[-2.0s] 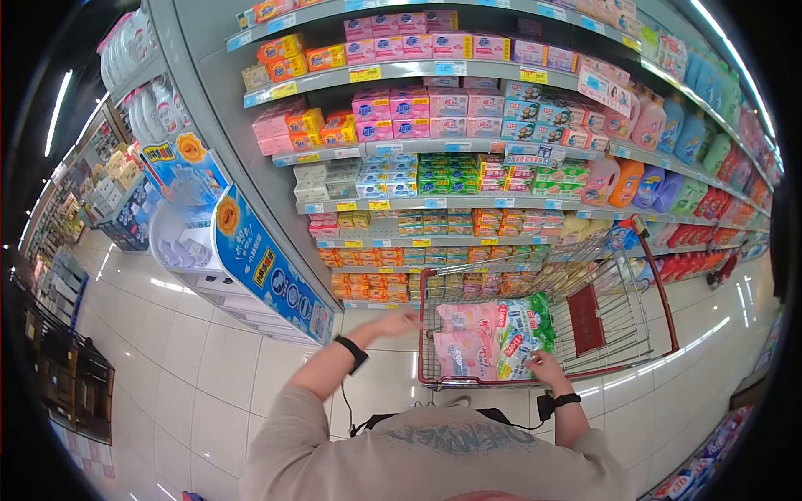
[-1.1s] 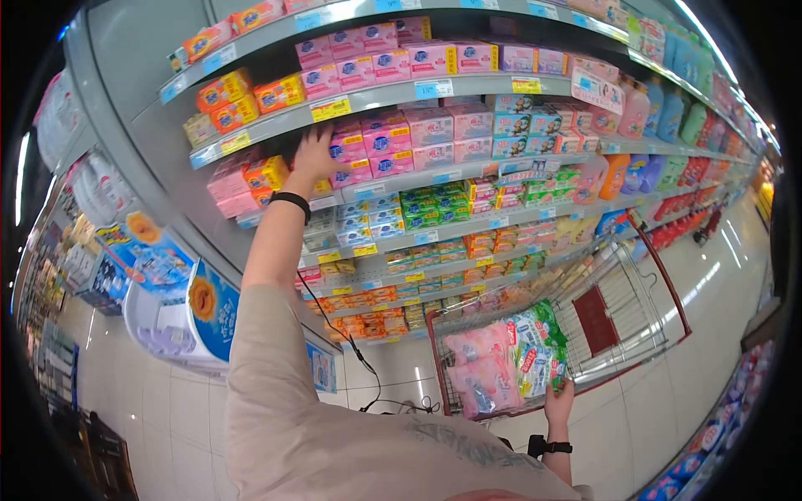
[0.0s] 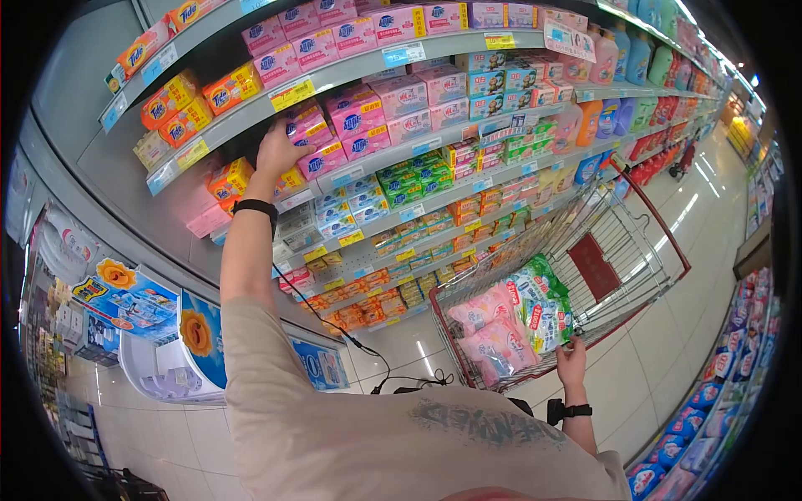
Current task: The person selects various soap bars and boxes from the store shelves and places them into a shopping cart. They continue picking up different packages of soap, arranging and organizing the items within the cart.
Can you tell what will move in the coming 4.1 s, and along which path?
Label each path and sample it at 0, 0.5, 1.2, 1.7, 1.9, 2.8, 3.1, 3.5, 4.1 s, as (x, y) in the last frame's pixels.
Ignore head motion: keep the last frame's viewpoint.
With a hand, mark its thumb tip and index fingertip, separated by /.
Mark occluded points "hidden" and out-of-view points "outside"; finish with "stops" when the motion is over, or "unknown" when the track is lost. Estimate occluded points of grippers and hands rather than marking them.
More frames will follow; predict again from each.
pink soap pack: (308, 128) (308, 141) (378, 277) (493, 351) (482, 329) (451, 324) stops
pink soap pack: (301, 110) (301, 117) (409, 227) (511, 318) (527, 320) (496, 343) (476, 338) (461, 349) (456, 342)
left hand: (311, 149)/(288, 121) (309, 159)/(290, 128) (391, 286)/(377, 263) (485, 356)/(493, 326) (477, 339)/(478, 312) (457, 350)/(453, 330) stops
right hand: (559, 349)/(572, 337) (556, 344)/(567, 332) (540, 322)/(549, 301) (518, 316)/(523, 310) (523, 317)/(536, 316) (495, 336)/(519, 330) (471, 336)/(488, 322) (456, 336)/(462, 341) (459, 357)/(452, 340)

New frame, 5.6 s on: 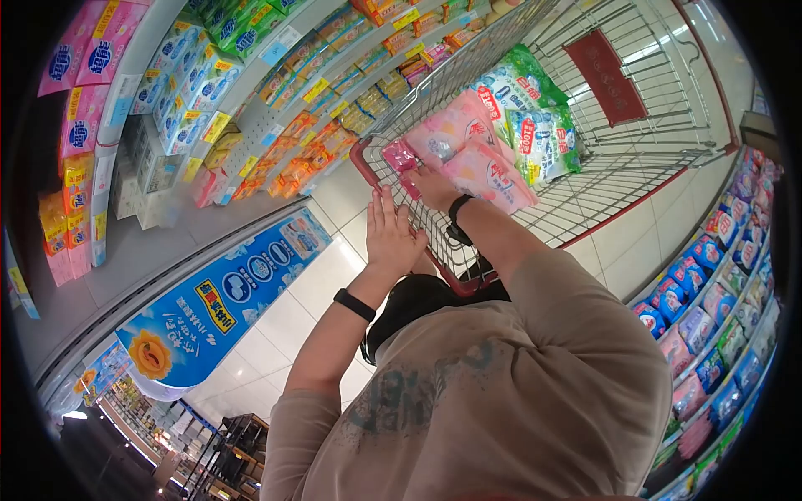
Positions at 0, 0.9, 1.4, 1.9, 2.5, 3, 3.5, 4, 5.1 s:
left hand: (421, 233)/(400, 204) (213, 155)/(166, 143) unknown
right hand: (419, 186)/(408, 174) (461, 158)/(475, 146) (516, 183)/(531, 178) (536, 208)/(543, 210) (534, 211)/(540, 213) (529, 202)/(536, 203) (528, 216)/(534, 216) (525, 217)/(531, 218) (437, 276)/(461, 248)

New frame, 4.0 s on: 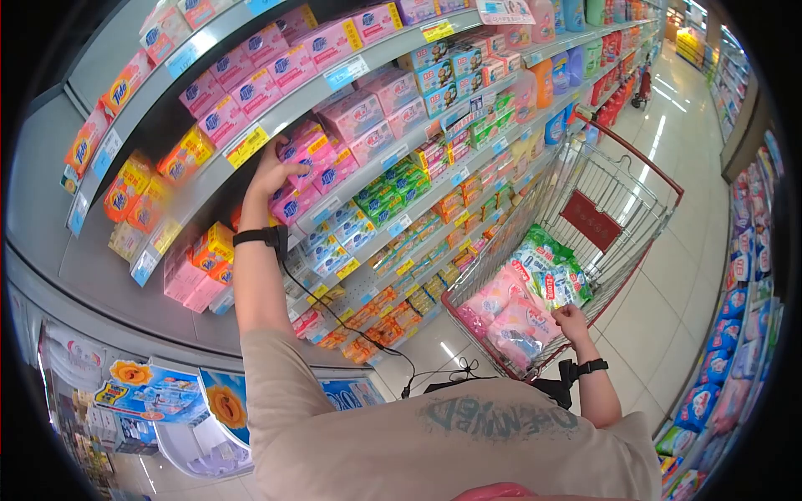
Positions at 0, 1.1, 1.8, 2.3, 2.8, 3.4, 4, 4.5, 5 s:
pink soap pack: (308, 155) (391, 290) (455, 376) (446, 400) (459, 399) (468, 388) (515, 346) (503, 350) (496, 351)
pink soap pack: (298, 132) (432, 257) (509, 344) (488, 341) stops
left hand: (306, 168)/(287, 141) (379, 306)/(393, 257) (431, 376)/(453, 363) (431, 408)/(437, 392) (450, 409)/(448, 392) (462, 395)/(455, 381) (511, 363)/(499, 345) (508, 382)/(503, 359) (513, 373)/(501, 356)
right hand: (552, 312)/(556, 315) (509, 306)/(517, 289) (522, 350)/(505, 325) (498, 349)/(485, 336) (497, 343)/(484, 332) (488, 347)/(485, 335) (529, 352)/(506, 328) (501, 363)/(496, 336) (499, 354)/(497, 341)

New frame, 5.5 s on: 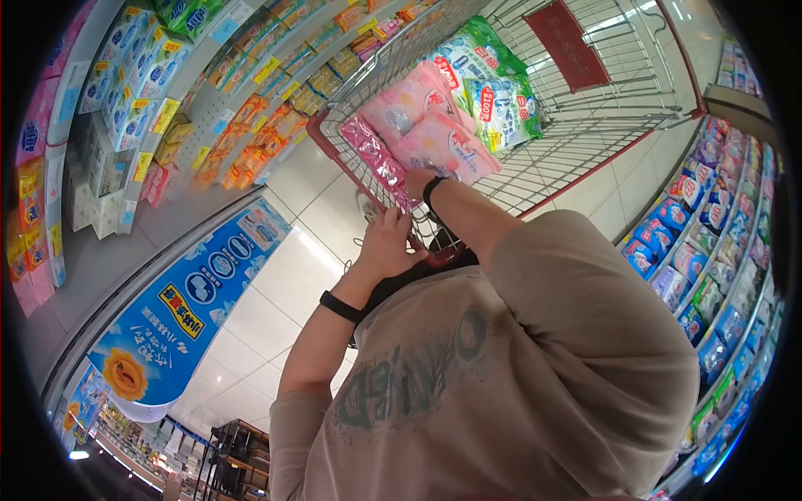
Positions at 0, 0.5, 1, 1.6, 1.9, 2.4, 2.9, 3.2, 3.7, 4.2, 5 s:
left hand: (422, 254)/(405, 226) (424, 257)/(405, 221) (424, 247)/(406, 217) (437, 233)/(404, 222) (459, 246)/(430, 236) (450, 251)/(427, 230) (366, 339)/(367, 327) (401, 337)/(405, 330) (401, 308)/(401, 307) (439, 276)/(433, 279) (457, 274)/(466, 271)
right hand: (413, 192)/(415, 189) (407, 164)/(421, 154) (562, 154)/(569, 149) (600, 129)/(601, 136) (602, 131)/(600, 139) (596, 141)/(599, 145) stops

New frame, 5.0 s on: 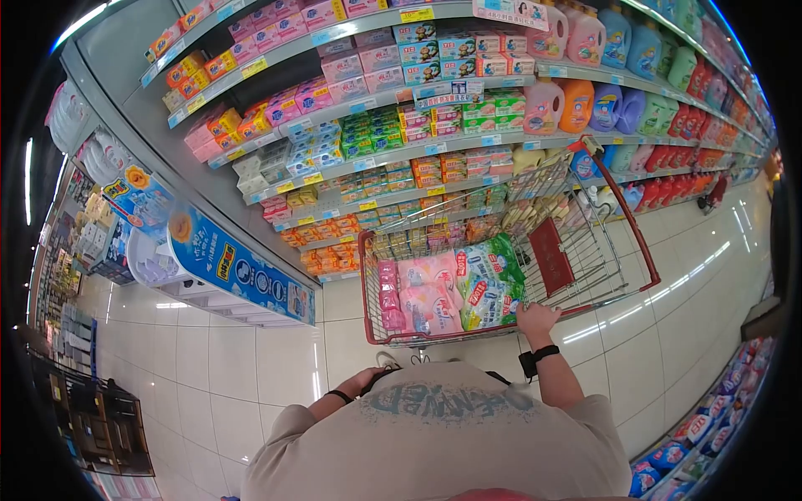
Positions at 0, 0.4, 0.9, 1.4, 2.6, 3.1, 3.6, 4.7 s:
left hand: (385, 368)/(393, 375) (383, 370)/(389, 376) (384, 370)/(392, 377) (361, 363)/(363, 370) (254, 248)/(247, 247) (306, 182)/(298, 155) (327, 163)/(318, 144) (327, 173)/(318, 152)
right hand: (523, 304)/(533, 313) (522, 303)/(532, 311) (524, 304)/(533, 313) (524, 304)/(533, 312) (522, 303)/(532, 311) (517, 318)/(534, 317) (503, 376)/(514, 390) (505, 380)/(511, 390)

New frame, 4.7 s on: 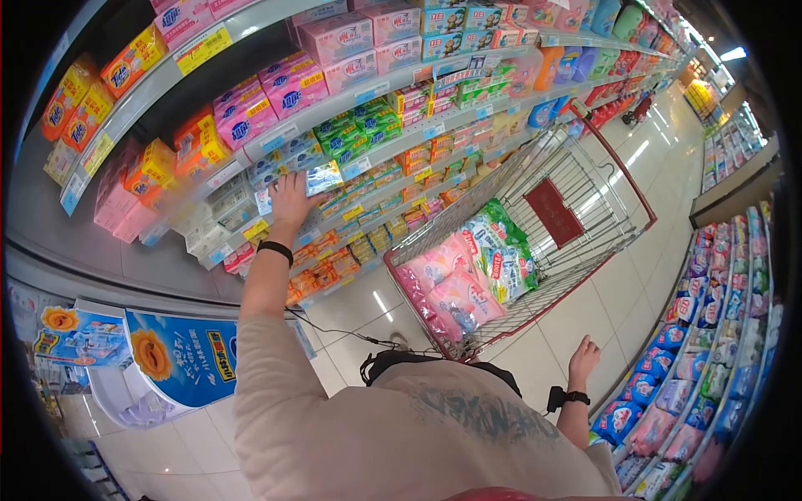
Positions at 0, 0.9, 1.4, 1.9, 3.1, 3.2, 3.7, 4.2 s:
blue and white soap packs: (301, 187) (310, 178) (393, 252) (454, 333) (464, 299) (465, 302) (467, 315) (469, 309)
left hand: (322, 196)/(302, 170) (333, 186)/(312, 164) (413, 278)/(403, 235) (444, 354)/(451, 314) (414, 261)/(439, 279) (416, 267)/(440, 284) (418, 270)/(446, 284) (435, 275)/(451, 287)
right hand: (586, 339)/(587, 343) (584, 341)/(586, 343) (540, 301)/(550, 288) (466, 347)/(462, 321) (469, 320)/(489, 289) (478, 324)/(490, 293) (484, 319)/(469, 309) (486, 301)/(479, 288)

